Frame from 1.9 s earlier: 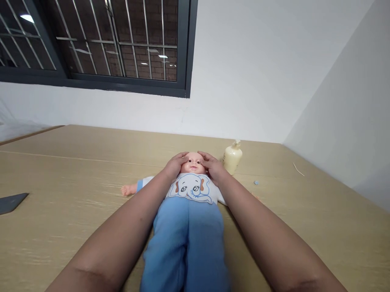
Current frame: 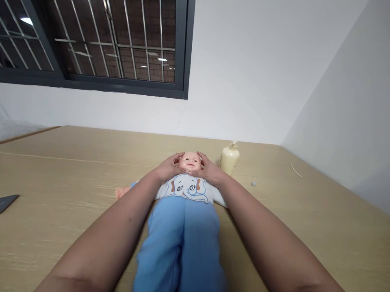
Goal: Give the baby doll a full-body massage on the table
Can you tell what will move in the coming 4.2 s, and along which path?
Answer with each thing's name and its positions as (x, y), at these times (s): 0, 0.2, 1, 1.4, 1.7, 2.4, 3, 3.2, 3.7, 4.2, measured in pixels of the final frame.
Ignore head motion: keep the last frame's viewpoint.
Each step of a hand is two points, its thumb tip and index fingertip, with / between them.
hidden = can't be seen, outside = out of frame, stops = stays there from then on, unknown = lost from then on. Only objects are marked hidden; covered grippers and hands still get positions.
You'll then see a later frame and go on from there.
left hand: (190, 172)/(187, 155) (187, 167)/(188, 156) (187, 168)/(190, 155) (192, 172)/(187, 153) (189, 171)/(190, 155) (189, 171)/(187, 153) (191, 172)/(186, 153) (189, 171)/(187, 154) (192, 171)/(185, 152) (187, 162)/(187, 153)
right hand: (189, 174)/(198, 152) (194, 171)/(195, 152) (195, 169)/(195, 152) (189, 174)/(195, 151) (194, 172)/(195, 152) (192, 172)/(195, 152) (189, 172)/(195, 152) (192, 171)/(195, 152) (190, 171)/(195, 152) (195, 168)/(196, 152)

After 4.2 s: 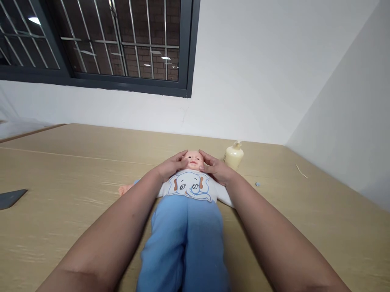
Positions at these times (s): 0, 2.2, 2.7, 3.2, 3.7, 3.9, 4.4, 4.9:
baby doll in blue and white outfit: (188, 204) (181, 209) stops
left hand: (190, 161)/(190, 152) (194, 129)/(209, 140) (160, 124)/(182, 127) (157, 120)/(180, 124) (165, 127)/(185, 130) (161, 126)/(180, 129) (163, 127)/(182, 130) (154, 122)/(174, 124)
right hand: (199, 167)/(199, 151) (200, 154)/(199, 139) (158, 215)/(168, 149) (165, 203)/(171, 148) (163, 217)/(171, 146) (164, 204)/(172, 148) (159, 220)/(167, 147) (156, 221)/(165, 155)

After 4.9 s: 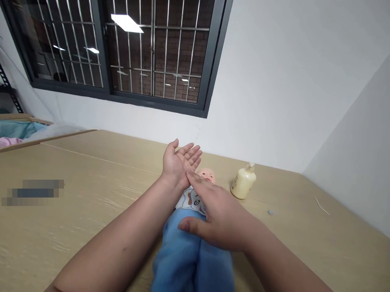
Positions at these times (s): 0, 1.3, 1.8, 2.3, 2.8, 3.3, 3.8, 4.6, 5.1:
baby doll in blue and white outfit: (191, 214) (191, 214) (191, 214) (191, 214) (195, 227) (202, 224) (203, 232) (207, 239) (214, 229)
left hand: (179, 140)/(195, 143) (184, 143)/(201, 147) (186, 148)/(202, 153) (191, 157)/(202, 163) (193, 182)/(192, 179) (204, 197)/(195, 176) (213, 220)/(216, 198) (210, 225)/(206, 188) (214, 240)/(223, 207)
right hand: (177, 229)/(186, 170) (182, 210)/(191, 165) (177, 226)/(187, 166) (198, 205)/(196, 190) (196, 216)/(198, 190) (218, 223)/(218, 196) (216, 223)/(216, 196) (205, 228)/(202, 200) (219, 224)/(216, 195)

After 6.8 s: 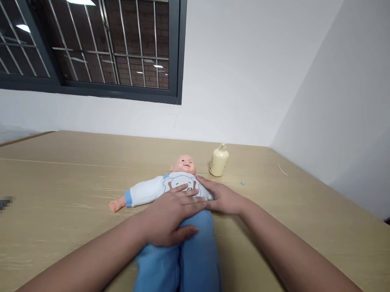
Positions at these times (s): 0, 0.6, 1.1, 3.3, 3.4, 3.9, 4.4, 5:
baby doll in blue and white outfit: (192, 219) (180, 213) (182, 208) (180, 197) stops
left hand: (196, 228)/(208, 203) (188, 203)/(178, 174) (181, 195)/(174, 173) unknown
right hand: (199, 207)/(194, 176) (185, 227)/(181, 187) (195, 204)/(196, 178) (231, 189)/(231, 185) (230, 189)/(233, 188) (233, 179)/(233, 183) (234, 191)/(230, 187) (232, 182)/(233, 187)

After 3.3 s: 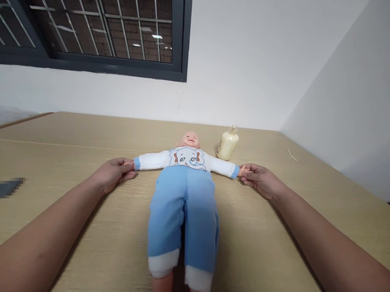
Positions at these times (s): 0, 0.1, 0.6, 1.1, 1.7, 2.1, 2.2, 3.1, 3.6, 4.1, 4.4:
right hand: (241, 173)/(240, 170) (239, 174)/(242, 172) (243, 164)/(241, 167) (244, 175)/(239, 171) (241, 167)/(241, 171) (241, 172)/(238, 170) (241, 173)/(238, 171) (240, 170)/(237, 170) (235, 174)/(241, 174) (240, 166)/(236, 169) (238, 174)/(237, 171)

